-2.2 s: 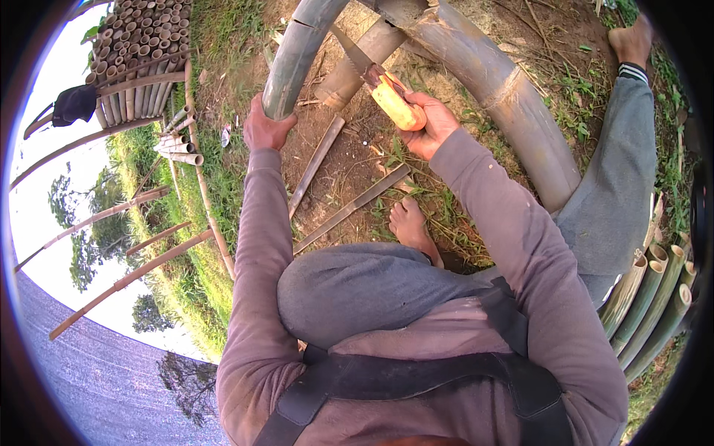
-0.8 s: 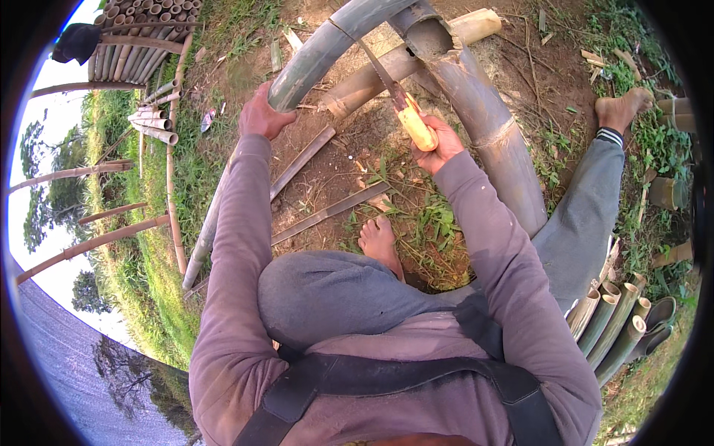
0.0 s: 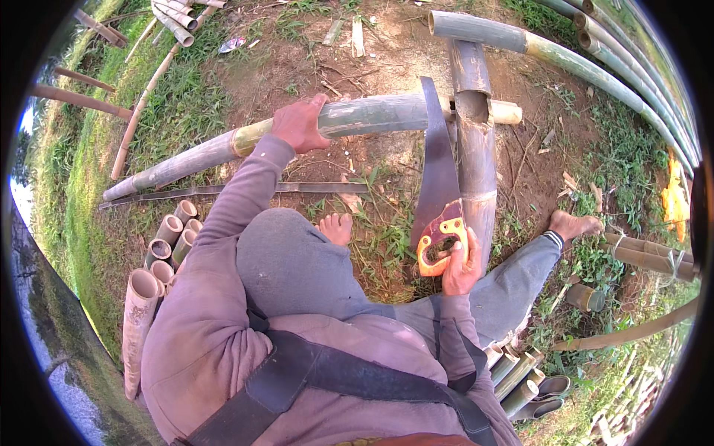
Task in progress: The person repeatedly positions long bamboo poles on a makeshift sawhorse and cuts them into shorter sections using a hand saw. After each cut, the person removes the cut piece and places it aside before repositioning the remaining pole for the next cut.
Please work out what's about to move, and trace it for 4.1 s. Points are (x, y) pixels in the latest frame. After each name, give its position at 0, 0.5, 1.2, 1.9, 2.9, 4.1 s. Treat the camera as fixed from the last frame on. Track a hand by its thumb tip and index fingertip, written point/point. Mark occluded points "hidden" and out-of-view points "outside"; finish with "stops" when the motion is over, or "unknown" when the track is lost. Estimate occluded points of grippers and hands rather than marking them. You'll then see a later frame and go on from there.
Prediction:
short gray-green bamboo section: (262, 136) (200, 185) (254, 140) (186, 396) hidden hidden
long gray-green bamboo pole: (569, 61) (569, 61) (569, 61) (569, 61) (569, 61) (563, 113)
left hand: (325, 141)/(323, 104) (280, 175)/(232, 143) (178, 180)/(199, 163) (163, 403)/(168, 390) (102, 341)/(101, 338) (287, 139)/(306, 84)
right hand: (457, 242)/(468, 225) (450, 131)/(439, 107) (645, 140)/(623, 100) (358, 129)/(363, 86) (440, 229)/(442, 219) (514, 193)/(511, 186)

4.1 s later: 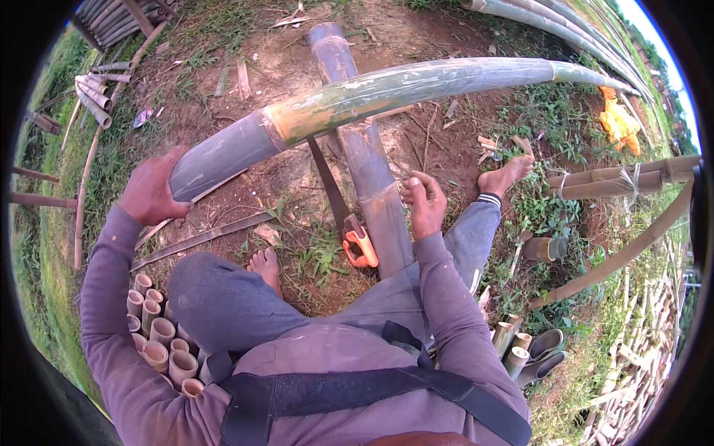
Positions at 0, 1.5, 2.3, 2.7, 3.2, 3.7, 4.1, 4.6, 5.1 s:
hand saw with orange handle: (339, 206) (339, 206) (339, 206) (339, 206) (339, 206) (339, 206) (339, 206) (347, 203) (316, 178)
long gray-green bamboo pole: (413, 84) (247, 120) (241, 95) (241, 95) (241, 95) (241, 95) (241, 95) (288, 71) (260, 84)
long thin bamboo measuring strip: (201, 239) (201, 239) (171, 243) (144, 212) (142, 203) (138, 184) (137, 176) (149, 153) (144, 156)
left hand: (183, 206)/(185, 153) (219, 227)/(207, 217) (213, 229)/(211, 222) (185, 195)/(186, 191) (182, 185)/(182, 180) (189, 154)/(182, 139) (190, 137)/(184, 126) stops
right hand: (414, 179)/(412, 172) (205, 124)/(211, 128) (260, 221)/(265, 205) (239, 183)/(242, 164) (232, 171)/(235, 154) (236, 127)/(234, 106) (349, 227)/(356, 199) (361, 258)/(374, 249) (332, 241)/(344, 235)

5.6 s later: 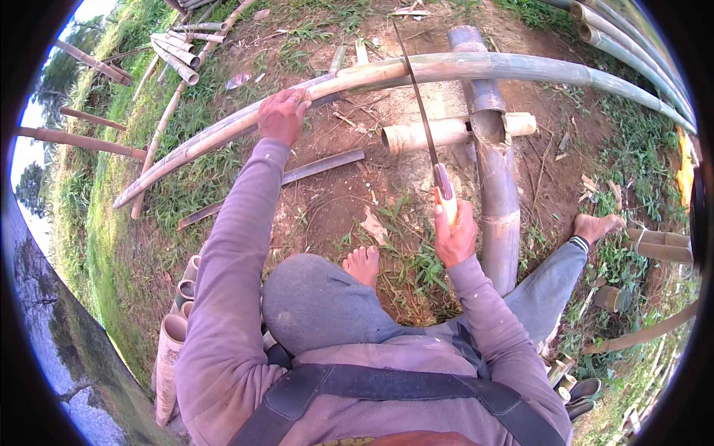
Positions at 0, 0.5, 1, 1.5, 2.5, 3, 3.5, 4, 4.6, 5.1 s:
hand saw with orange handle: (433, 151) (428, 132) (440, 121) (511, 170) (495, 142) (488, 137) (481, 112) (473, 89) (487, 139) (480, 107)
long gray-green bamboo pole: (390, 71) (386, 71) (385, 68) (394, 72) (427, 88) (422, 88) (422, 87) stops
long thin bamboo measuring strip: (251, 117) (252, 121) (253, 154) (291, 216) stops
left hand: (307, 104)/(301, 91) (307, 103)/(301, 90) (314, 149)/(311, 136) (296, 115)/(290, 80) (341, 123)/(338, 93) (341, 123)/(341, 90) (342, 121)/(342, 88) (343, 121)/(340, 79) (351, 115)/(351, 83) (353, 114)/(352, 80)
right hand: (437, 206)/(450, 204) (433, 181)/(447, 181) (451, 182)/(455, 184) (494, 261)/(509, 247) (503, 216)/(514, 207) (498, 212)/(513, 201) (498, 170)/(512, 154) (492, 136)/(506, 125) (512, 209)/(515, 210) (501, 165)/(506, 167)

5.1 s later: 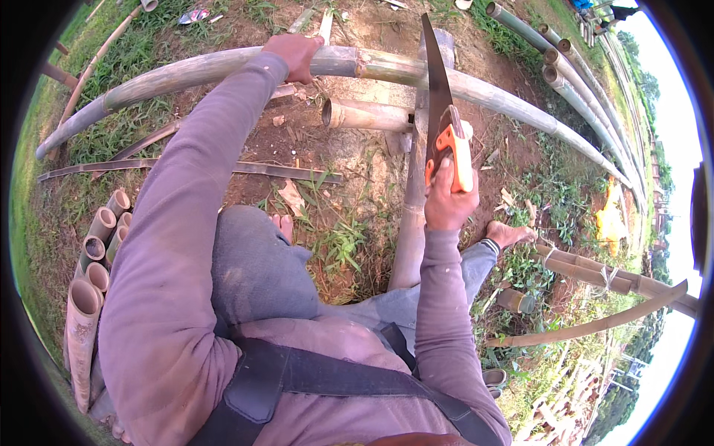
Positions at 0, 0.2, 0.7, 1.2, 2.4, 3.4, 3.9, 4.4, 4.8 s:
hand saw with orange handle: (442, 106) (439, 161) (438, 170) (442, 69) (444, 71) (442, 114) (438, 147) (440, 165) (434, 91)
right hand: (443, 162)/(446, 165) (435, 230)/(439, 230) (433, 239)/(437, 238) (460, 97)/(466, 95) (456, 102)/(466, 96) (451, 170)/(455, 175) (442, 215)/(443, 214) (444, 235)/(449, 232) (436, 140)/(439, 142)

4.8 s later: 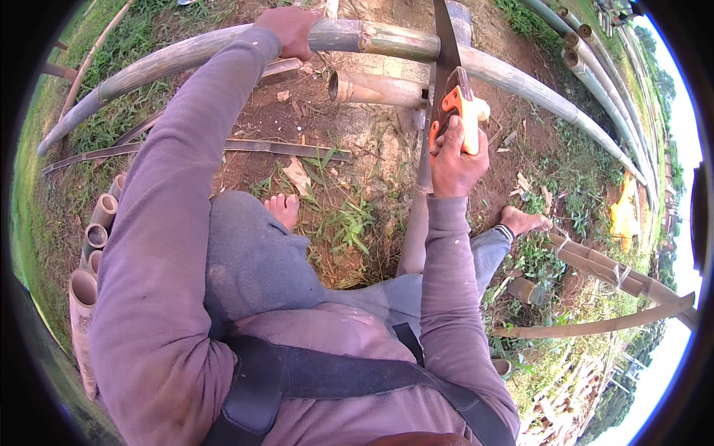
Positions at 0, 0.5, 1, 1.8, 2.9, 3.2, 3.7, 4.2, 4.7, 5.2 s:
hand saw with orange handle: (450, 67) (450, 63) (479, 120) (456, 150) (461, 112) (472, 138) (477, 132) (455, 202) (462, 180) (461, 180)
long gray-green bamboo pole: (388, 40) (384, 42) (413, 83) (388, 99) (400, 40) (405, 56) (423, 57) (395, 125) stops
left hand: (300, 50)/(317, 15) (305, 51)/(312, 19) (329, 97)/(336, 61) (305, 118)/(313, 78) (323, 53)/(329, 22) (347, 60)/(356, 40) (341, 64)/(346, 28) (312, 148)/(317, 107) stops
right hand: (452, 119)/(455, 122) (459, 108)/(463, 107) (486, 189)/(484, 187) (454, 214)/(461, 211) (463, 178)/(465, 179) (481, 201)/(476, 199) (467, 186)/(472, 184) (454, 271)/(459, 268) (466, 239)/(469, 239) (465, 240)/(467, 243)

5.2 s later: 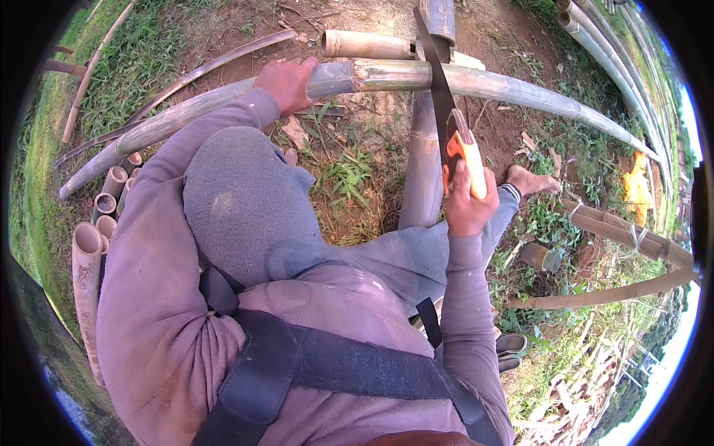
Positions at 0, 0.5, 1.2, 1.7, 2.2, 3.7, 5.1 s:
hand saw with orange handle: (445, 109) (443, 102) (441, 114) (440, 124) (439, 129) (433, 102) (441, 171)
long gray-green bamboo pole: (383, 75) (381, 73) (378, 72) (377, 71) (375, 71) (380, 83) (365, 73)
left hand: (304, 101)/(305, 65) (304, 100)/(305, 64) (300, 99)/(303, 64) (300, 99)/(301, 64) (300, 96)/(302, 62) (302, 110)/(304, 72) (287, 104)/(287, 67)
right hand: (457, 171)/(461, 176) (456, 160)/(458, 164) (455, 171)/(458, 173) (453, 180)/(456, 184) (451, 184)/(454, 186) (442, 157)/(443, 159) (438, 218)/(450, 218)

